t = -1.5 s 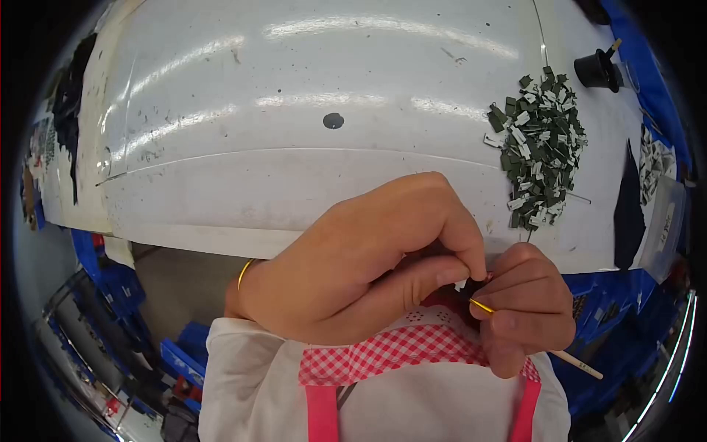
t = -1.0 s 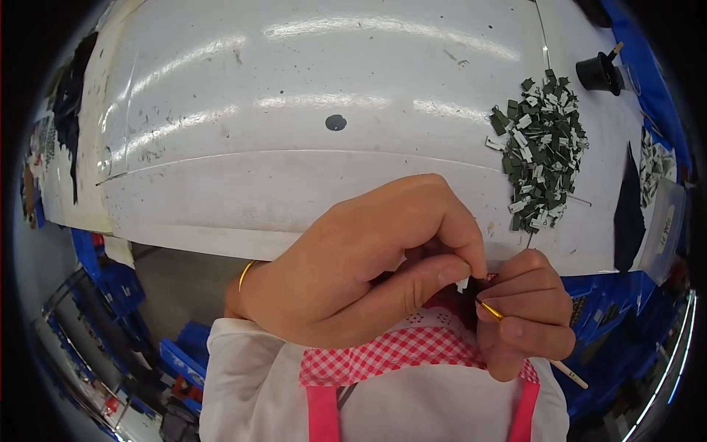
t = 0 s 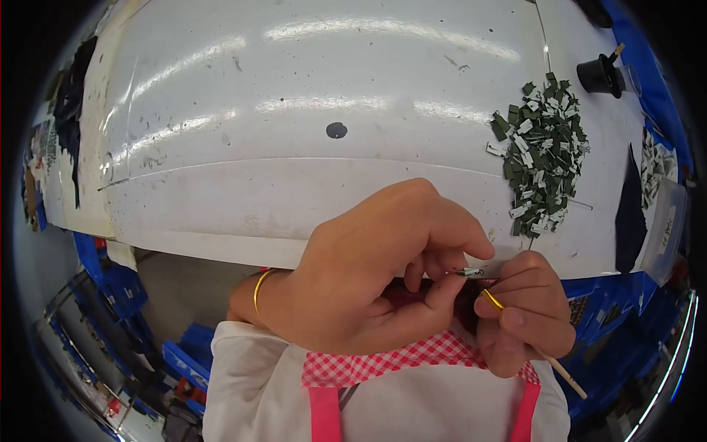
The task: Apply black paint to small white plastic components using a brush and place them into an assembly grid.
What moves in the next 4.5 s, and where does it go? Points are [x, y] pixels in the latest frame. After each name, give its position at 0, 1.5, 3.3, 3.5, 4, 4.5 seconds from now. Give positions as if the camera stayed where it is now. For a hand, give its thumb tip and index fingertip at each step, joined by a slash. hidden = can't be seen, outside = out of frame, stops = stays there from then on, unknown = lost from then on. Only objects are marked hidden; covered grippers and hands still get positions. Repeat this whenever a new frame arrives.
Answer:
small green and white plastic component: [470, 272] hidden [471, 259] [468, 257] [490, 256] [491, 262]
left hand: [433, 282]/[470, 258] [434, 277]/[464, 281] [441, 262]/[466, 255] [439, 267]/[461, 256] [440, 265]/[472, 259] [442, 266]/[474, 266]
right hand: [502, 329]/[499, 321] [507, 325]/[512, 315] [640, 100]/[631, 89] unknown

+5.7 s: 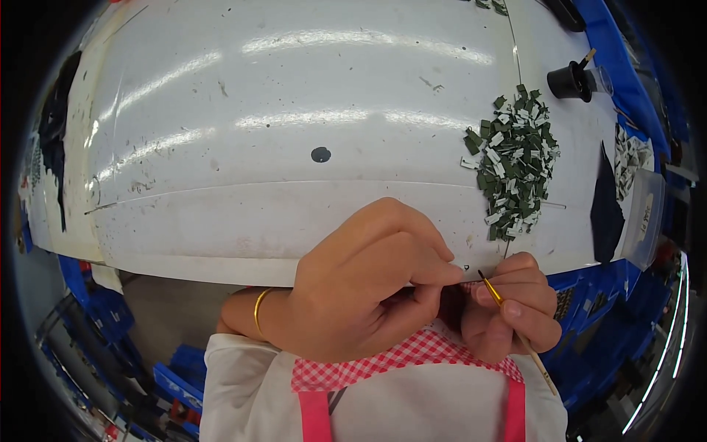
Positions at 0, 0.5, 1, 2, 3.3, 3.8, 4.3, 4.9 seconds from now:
thin wooden paintbrush with gold ferrule: [519, 334] [508, 334] [508, 335] [527, 343] [540, 329] [529, 328] [525, 331] [558, 328]
small green and white plastic component: [464, 267] [461, 268] [457, 268] [450, 275] [460, 286] hidden hidden [443, 268]
right hand: [483, 314]/[498, 314] [482, 316]/[490, 311] [481, 318]/[491, 310] [496, 334]/[506, 331] [516, 329]/[524, 316] [491, 316]/[498, 309] [487, 317]/[491, 310] [530, 315]/[541, 311]

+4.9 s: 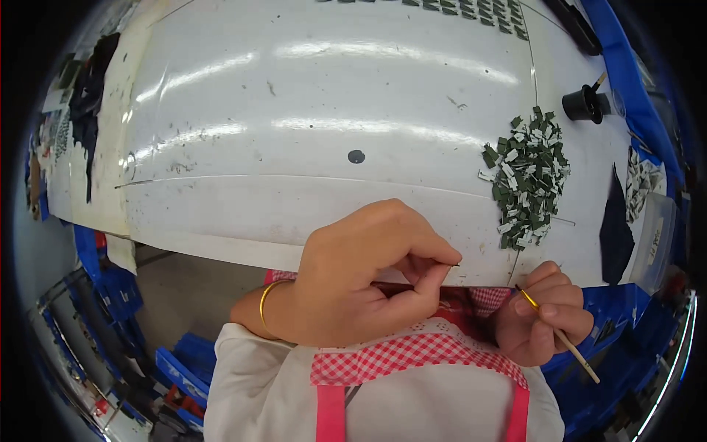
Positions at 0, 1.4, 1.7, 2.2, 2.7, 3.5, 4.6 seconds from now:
thin wooden paintbrush with gold ferrule: [558, 333] [548, 323] [552, 319] [574, 292] [574, 287] [569, 288] [579, 269]
small green and white plastic component: [455, 265] outside hidden hidden hidden hidden hidden
small green and white plastic component: hidden hidden hidden hidden hidden [481, 140] [452, 124]
left hand: [413, 269]/[441, 253] outside outside [264, 6]/outside outside [463, 154]/[470, 136] [443, 116]/[447, 112]
right hand: [533, 319]/[543, 315] [518, 292]/[525, 287] [521, 291]/[528, 285] [551, 263]/[554, 258] [551, 255]/[555, 251] [546, 257]/[549, 255] [551, 247]/[550, 244]

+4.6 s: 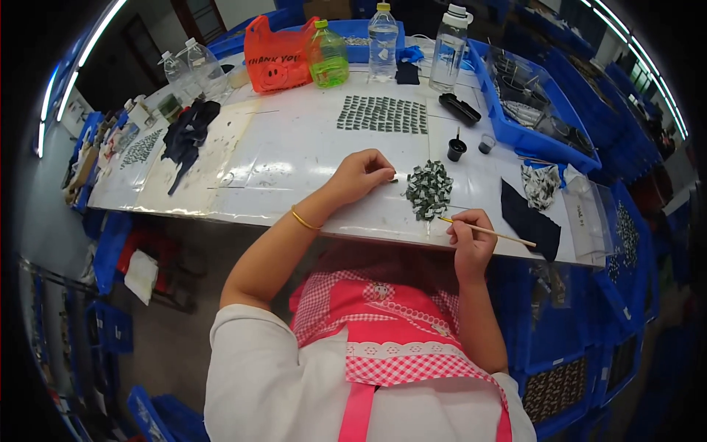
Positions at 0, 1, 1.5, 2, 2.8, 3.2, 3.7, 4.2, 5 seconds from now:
thin wooden paintbrush with gold ferrule: [487, 231] [546, 176] [505, 145] [503, 148] [511, 146] [441, 223] [411, 226] stops
small green and white plastic component: [393, 179] [359, 196] [366, 216] [364, 219] [360, 210] [387, 208] [390, 217] stops
left hand: [388, 175]/[390, 174] [357, 201]/[356, 193] [357, 224]/[361, 210] [354, 225]/[360, 211] [356, 218]/[356, 202] [376, 220]/[377, 203] [376, 230]/[378, 215] stops
right hand: [459, 222]/[456, 220] [521, 167]/[519, 160] [477, 154]/[473, 152] [476, 156]/[471, 154] [491, 149]/[487, 146] [432, 228]/[431, 215] [407, 231]/[403, 220] unknown

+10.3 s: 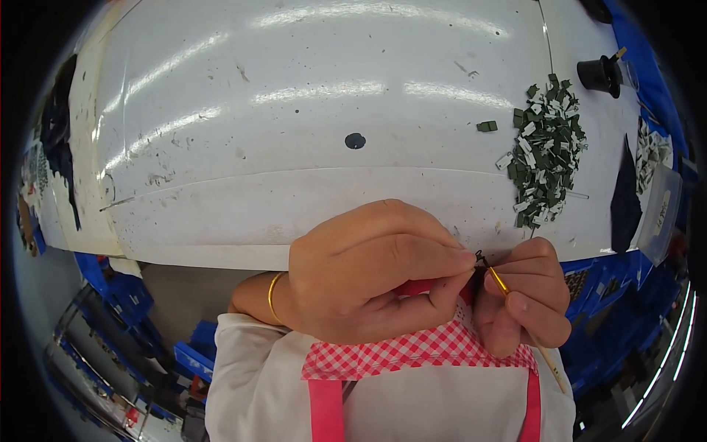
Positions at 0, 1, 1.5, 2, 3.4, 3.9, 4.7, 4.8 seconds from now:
thin wooden paintbrush with gold ferrule: [526, 324] [534, 324] [526, 325] [527, 324] [542, 328] [541, 325] [548, 315] [549, 311]
small green and white plastic component: hidden [444, 275] [446, 274] [448, 273] [457, 269] [457, 260] [419, 257] [312, 171]
right hand: [504, 311]/[511, 304] [497, 320]/[505, 313] [486, 311]/[489, 312] [487, 311]/[488, 312] [511, 320]/[516, 314] [506, 315]/[511, 312] [506, 291]/[512, 294] [505, 284]/[511, 287]

